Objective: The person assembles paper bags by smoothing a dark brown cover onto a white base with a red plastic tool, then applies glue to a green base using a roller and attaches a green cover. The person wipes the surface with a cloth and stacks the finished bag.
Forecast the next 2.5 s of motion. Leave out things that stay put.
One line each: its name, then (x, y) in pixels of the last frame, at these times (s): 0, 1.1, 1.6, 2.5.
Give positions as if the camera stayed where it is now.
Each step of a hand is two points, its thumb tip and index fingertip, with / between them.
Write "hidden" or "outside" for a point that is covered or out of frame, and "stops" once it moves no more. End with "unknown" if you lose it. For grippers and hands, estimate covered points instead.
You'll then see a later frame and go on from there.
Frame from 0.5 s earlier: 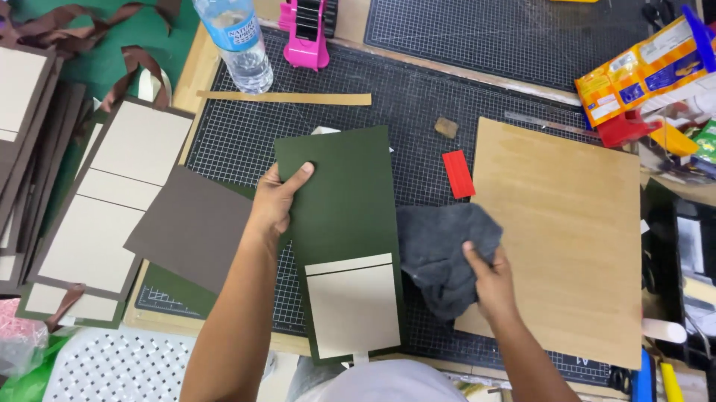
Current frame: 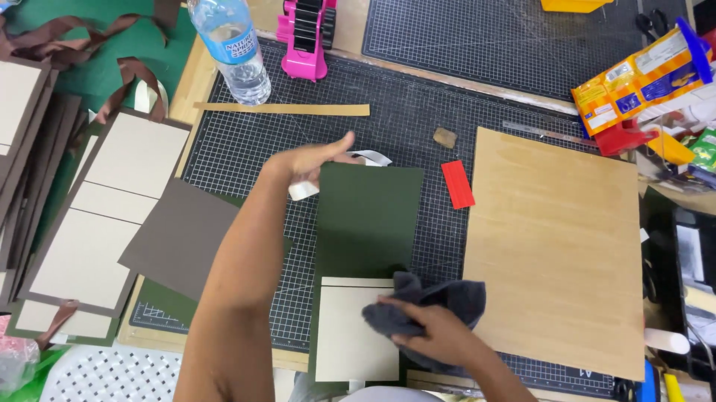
dark gray cloth: (431, 316) (354, 173) (204, 150) (216, 150)
red plastic smoothing tool: (456, 184) (456, 184) (458, 177) (391, 252)
left hand: (353, 131)/(367, 163) (359, 195)/(328, 132) (282, 155)/(239, 107) (398, 313)/(399, 300)
right hand: (397, 337)/(378, 299) (406, 190)/(391, 134) (457, 187)/(477, 172) (403, 255)/(391, 241)

